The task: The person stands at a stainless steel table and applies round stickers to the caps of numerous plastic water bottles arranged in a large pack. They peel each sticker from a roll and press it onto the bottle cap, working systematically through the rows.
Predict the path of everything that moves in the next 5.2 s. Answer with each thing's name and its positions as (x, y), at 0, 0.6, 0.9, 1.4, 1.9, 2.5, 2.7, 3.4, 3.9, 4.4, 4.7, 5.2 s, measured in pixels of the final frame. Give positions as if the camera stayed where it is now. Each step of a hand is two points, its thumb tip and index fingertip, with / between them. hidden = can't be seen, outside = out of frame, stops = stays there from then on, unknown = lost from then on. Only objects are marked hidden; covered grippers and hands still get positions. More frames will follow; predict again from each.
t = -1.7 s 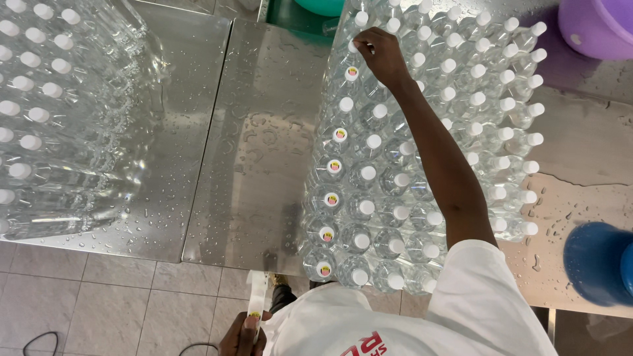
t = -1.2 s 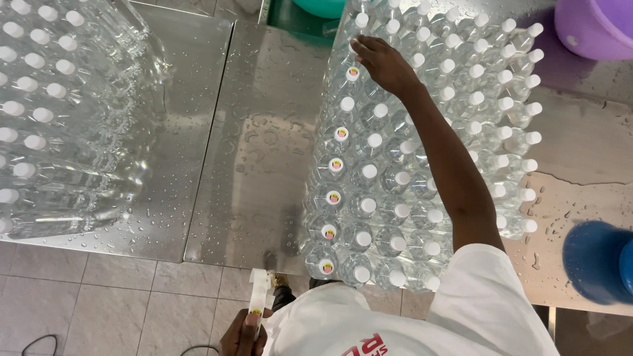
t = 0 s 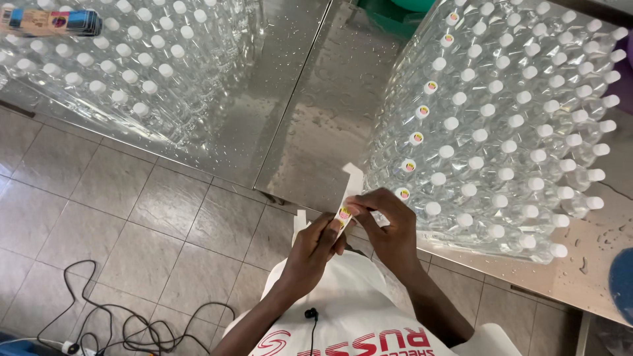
white sticker backing strip roll: (345, 210) (345, 217) (364, 223) (367, 221) (373, 210) (358, 211) (356, 214) (353, 211) (351, 211) (349, 213) (351, 211) (339, 220)
round yellow and pink sticker: (344, 213) (358, 228) (378, 227) (375, 219) (430, 109) (442, 59) (442, 60) stops
left hand: (337, 223)/(341, 241) (353, 232)/(351, 250) (369, 230)/(365, 248) (366, 225)/(371, 236) (365, 222)/(376, 234) (353, 224)/(366, 232) (354, 222)/(366, 231) (352, 222)/(363, 230) (349, 222)/(360, 229) (344, 223)/(356, 230) (341, 225)/(355, 236) (330, 232)/(342, 245)
right hand: (352, 207)/(349, 202) (366, 231)/(361, 223) (385, 218)/(376, 215) (387, 208)/(376, 207) (441, 106)/(432, 108) (446, 56)/(441, 57) (447, 56)/(443, 58) (442, 63)/(439, 61) (442, 72)/(436, 65) (451, 74)/(448, 61) (366, 215)/(360, 195) (358, 197)/(337, 187)

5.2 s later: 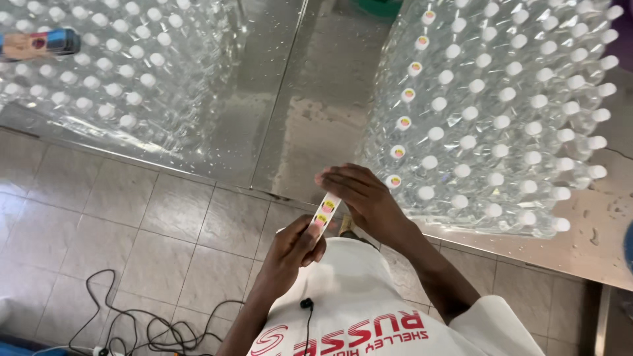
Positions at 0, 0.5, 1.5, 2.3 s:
white sticker backing strip roll: (324, 214) (310, 231) (294, 226) (294, 227)
round yellow and pink sticker: (328, 207) (315, 225) (316, 216) (315, 219)
left hand: (316, 226)/(330, 238) (311, 230)/(324, 235) (310, 223)/(317, 216) (308, 226)/(314, 231)
right hand: (342, 189)/(319, 181) (319, 223)/(311, 214) (320, 209)/(310, 212) (320, 210)/(316, 211)

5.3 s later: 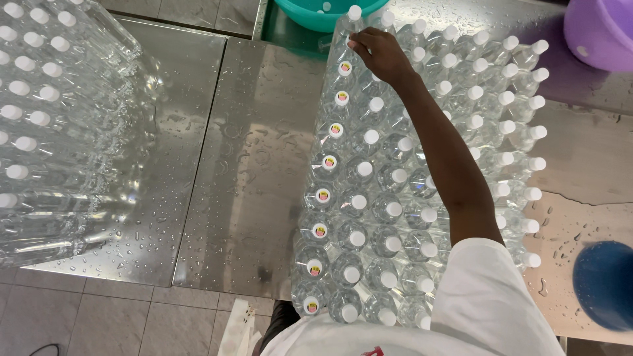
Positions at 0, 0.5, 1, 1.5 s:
round yellow and pink sticker: (352, 42) (352, 42) (330, 81) hidden
right hand: (350, 43)/(348, 39) (356, 56)/(354, 42) (265, 352)/(243, 320) outside

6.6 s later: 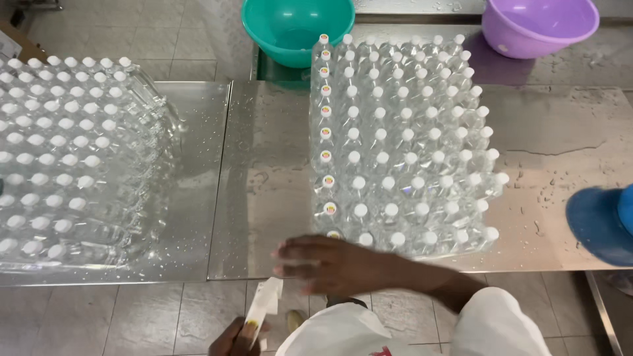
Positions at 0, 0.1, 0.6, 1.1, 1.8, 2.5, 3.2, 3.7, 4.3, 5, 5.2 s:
white sticker backing strip roll: (260, 310) (263, 324) (304, 337) (343, 343) (385, 346) (356, 322) (355, 309) stops
round yellow and pink sticker: hidden hidden (309, 331) (358, 341) (391, 331) (366, 236) stops
round yellow and pink sticker: hidden hidden hidden hidden (390, 344) (358, 334) (355, 322) (355, 321) (357, 322) (353, 322) (351, 323)
left hand: (258, 325)/(269, 338) (264, 325)/(279, 332) (295, 352)/(312, 347) (351, 351)/outside (389, 349)/(400, 355) (355, 339)/(368, 350) (353, 329)/(365, 340) (352, 328)/(364, 338) (354, 328)/(366, 336) (350, 328)/(362, 336) (350, 329)/(360, 342)
right hand: (303, 293)/(278, 274) (271, 330)/(252, 310) (321, 320)/(302, 298) (362, 348)/(357, 332) (392, 330)/(386, 333) (368, 233)/(363, 230) (369, 237)/(363, 233) (368, 238)/(363, 235) (367, 242)/(363, 241) (371, 235)/(370, 234) (371, 237)/(370, 238)

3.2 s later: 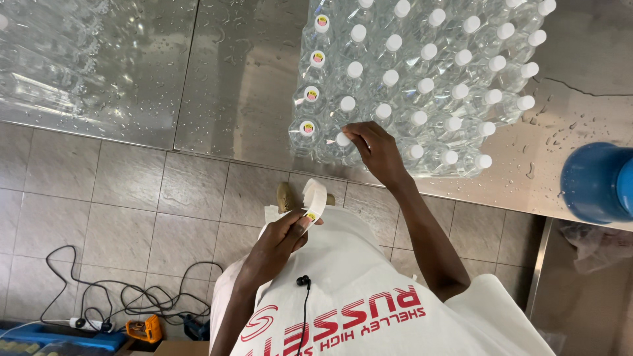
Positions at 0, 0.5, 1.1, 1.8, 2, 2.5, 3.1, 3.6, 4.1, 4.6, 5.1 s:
white sticker backing strip roll: (314, 204) (315, 201) (314, 204) (310, 203) (310, 202) (304, 203) (305, 199) (303, 196) (302, 196) (298, 194) (304, 190)
round yellow and pink sticker: (311, 216) (311, 215) (313, 216) (309, 215) (307, 215) (305, 215) (306, 211) (304, 210) (303, 209) (299, 206) (301, 204)
left hand: (307, 221)/(317, 233) (306, 221)/(317, 231) (308, 221)/(319, 230) (304, 220)/(316, 229) (304, 220)/(312, 234) (300, 220)/(310, 231) (300, 214)/(310, 227) (298, 214)/(303, 231) (298, 211)/(303, 230) (294, 211)/(302, 225) (296, 208)/(307, 218)
right hand: (351, 134)/(345, 129) (349, 136)/(344, 132) (346, 140)/(343, 138) (353, 133)/(352, 131) (352, 134)/(350, 136) (350, 135)/(350, 139) (351, 139)/(352, 143) (348, 138)/(353, 138) (347, 141)/(348, 144) (346, 145)/(345, 144) (354, 140)/(351, 143)

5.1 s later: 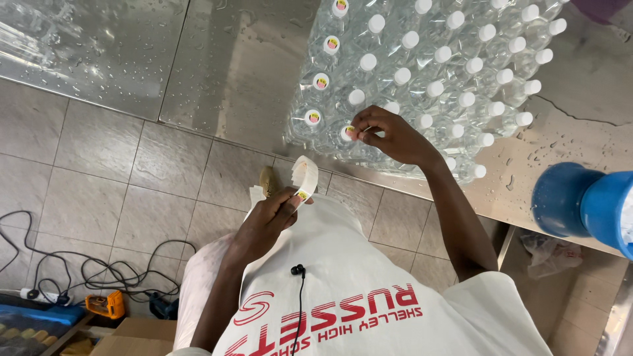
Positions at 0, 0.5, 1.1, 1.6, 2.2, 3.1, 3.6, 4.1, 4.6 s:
white sticker backing strip roll: (306, 182) (306, 186) (312, 206) (316, 187) (283, 192) (279, 190) (315, 188) (289, 190) (300, 178)
round yellow and pink sticker: (302, 196) (303, 198) (316, 199) (322, 188) (323, 195) (323, 200) (374, 138) (366, 93) (363, 94)
left hand: (297, 200)/(306, 210) (298, 203)/(311, 210) (309, 207)/(325, 208) (309, 202)/(324, 200) (319, 203)/(317, 211) (315, 209)/(316, 212) (306, 210)/(307, 215) (294, 208)/(298, 211) (296, 203)/(301, 202)
right hand: (361, 135)/(356, 138) (370, 132)/(365, 130) (328, 196)/(318, 194) (334, 203)/(333, 196) (329, 199)/(327, 193) (331, 199)/(326, 192) (374, 138)/(373, 135) (369, 93)/(369, 88) (367, 94)/(364, 91)

